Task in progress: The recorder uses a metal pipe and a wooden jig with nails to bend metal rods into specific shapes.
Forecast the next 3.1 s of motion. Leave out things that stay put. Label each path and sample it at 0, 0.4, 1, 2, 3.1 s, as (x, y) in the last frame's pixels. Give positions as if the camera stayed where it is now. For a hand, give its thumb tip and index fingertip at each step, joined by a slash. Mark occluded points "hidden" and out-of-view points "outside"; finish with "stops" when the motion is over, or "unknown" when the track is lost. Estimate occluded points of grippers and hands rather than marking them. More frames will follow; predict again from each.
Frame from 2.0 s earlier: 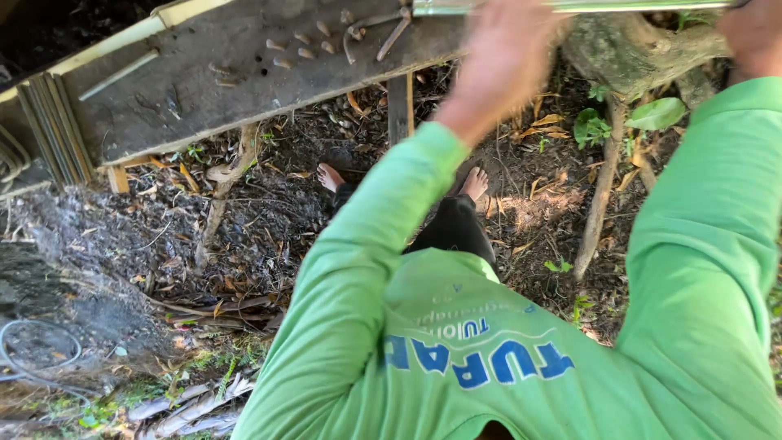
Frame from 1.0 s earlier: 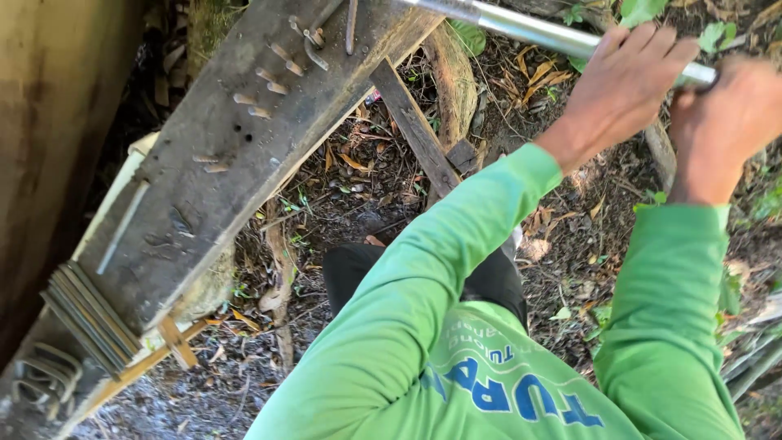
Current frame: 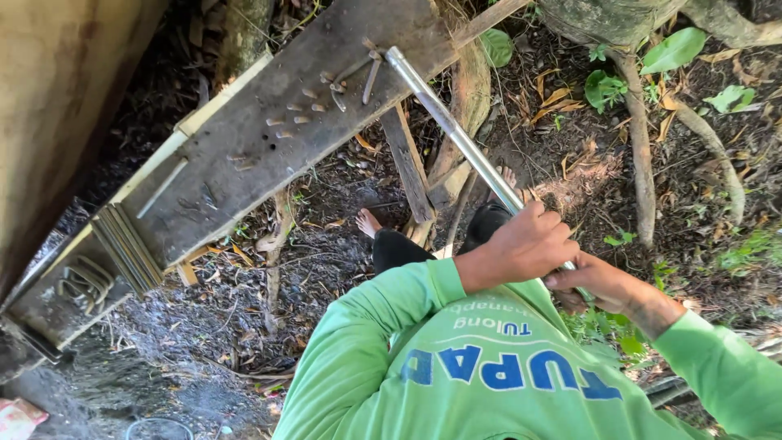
shiny metal pipe: (492, 177) (481, 166) (480, 168) (465, 164) (467, 164)
left hand: (561, 256)/(554, 255) (548, 252)/(537, 251) (517, 287)/(510, 282) (510, 268)/(502, 266) (489, 280)/(486, 274)
right hand: (546, 282)/(545, 277) (538, 287)/(538, 285) (489, 313)/(493, 305) (496, 289)/(491, 284) (486, 310)/(485, 291)

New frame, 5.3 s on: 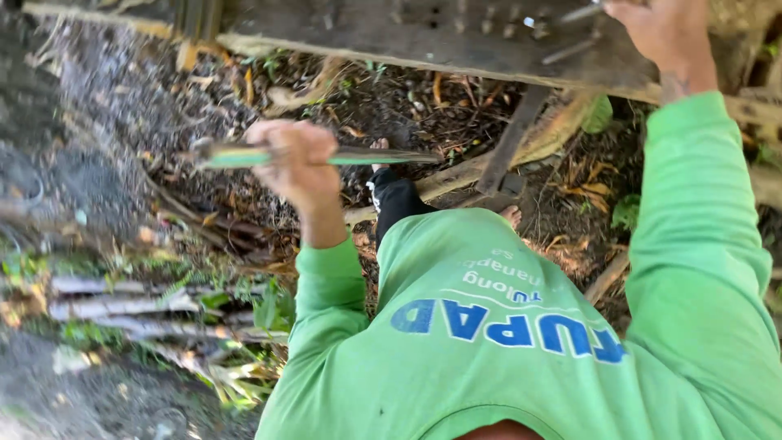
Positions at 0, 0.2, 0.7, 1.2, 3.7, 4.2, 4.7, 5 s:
shiny metal pipe: (320, 156) (336, 163) (351, 171) (378, 168) (601, 225) (597, 217) (587, 192) (589, 183)
bent steel rod: (586, 12) (553, 27) (562, 13) (587, 47) (621, 57) (606, 51) (619, 43) (628, 38)
left hand: (285, 124)/(290, 138) (319, 138)/(328, 147) (341, 142)/(349, 151) (358, 144)/(365, 152) (576, 47)/(593, 33) (573, 32)/(593, 26) unknown
right hand: (614, 4)/outside (595, 22)/(588, 15) (613, 22)/(608, 19) (594, 32)/(587, 45) (596, 200)/(620, 166) (584, 191)/(619, 156) (579, 176)/(616, 145) (585, 170)/(619, 139)

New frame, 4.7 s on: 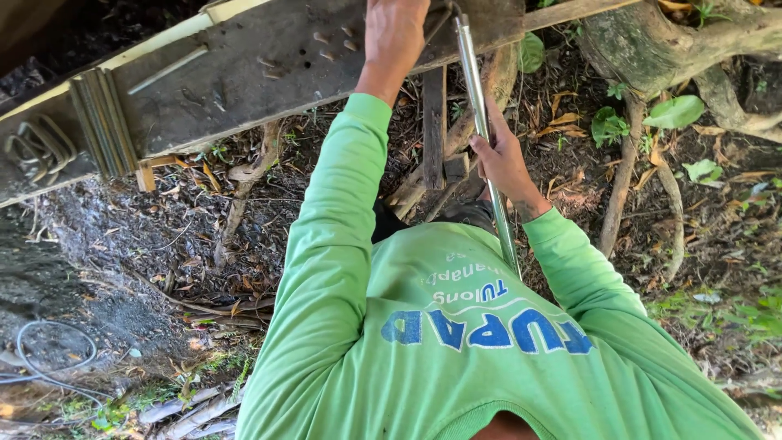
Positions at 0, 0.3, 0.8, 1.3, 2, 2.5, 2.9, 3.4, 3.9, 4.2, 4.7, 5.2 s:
shiny metal pipe: (487, 149) (483, 140) (459, 150) (476, 134) (476, 161) (473, 166) (468, 165) (469, 158) (472, 164) (475, 162) (475, 161) (490, 160)
bent steel rod: (436, 8) (436, 2) (435, 39) stops
right hand: (472, 139)/(489, 94) (471, 132)/(487, 89) (451, 138)/(460, 99) (468, 129)/(479, 101) (470, 152)/(474, 128) (467, 154)/(469, 136) (460, 157)/(463, 139) (458, 161)/(462, 145) (461, 162)/(464, 142) (461, 160)/(466, 144) (458, 160)/(463, 144) (476, 159)/(481, 142)

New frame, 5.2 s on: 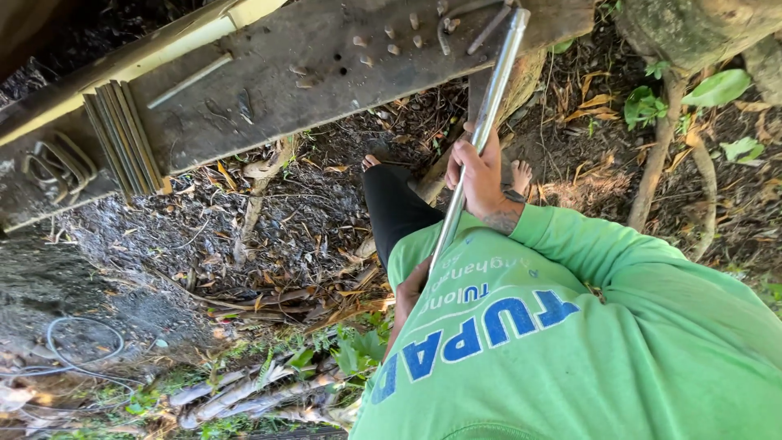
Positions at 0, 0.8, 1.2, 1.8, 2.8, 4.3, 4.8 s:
shiny metal pipe: (474, 147) (454, 143) (451, 142) (451, 173) (372, 202) (311, 264) (302, 319)
bent steel rod: (468, 7) (468, 7) (468, 7) (468, 7) (434, 5) hidden (187, 188)
left hand: (444, 282)/(433, 256) (459, 279)/(445, 258) (455, 271)/(440, 252) (430, 286)/(424, 284) (418, 247)/(414, 253) (363, 291)/(365, 298) (323, 313)/(327, 318)
right hand: (460, 145)/(465, 128) (436, 144)/(444, 132) (431, 119)/(432, 121) (446, 158)/(448, 156) outside unknown

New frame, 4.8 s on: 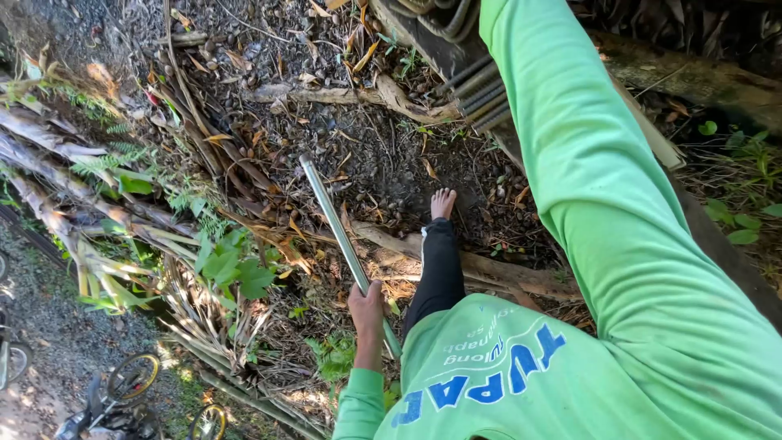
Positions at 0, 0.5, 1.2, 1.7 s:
shiny metal pipe: (351, 257) (345, 241) (360, 229) (365, 235)
left hand: (378, 280)/(376, 287) (374, 265)/(369, 271) (375, 255)/(373, 257) (387, 259)/(384, 264)

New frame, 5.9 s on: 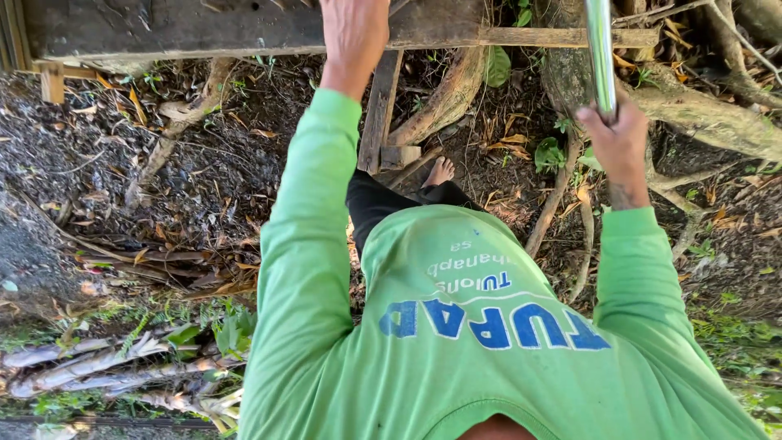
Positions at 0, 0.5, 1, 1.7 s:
shiny metal pipe: (600, 55) (580, 100) (590, 58) (604, 39)
right hand: (582, 107)/(594, 111) (585, 121)/(602, 125) (589, 70)/(608, 70) (603, 51)/(619, 46)

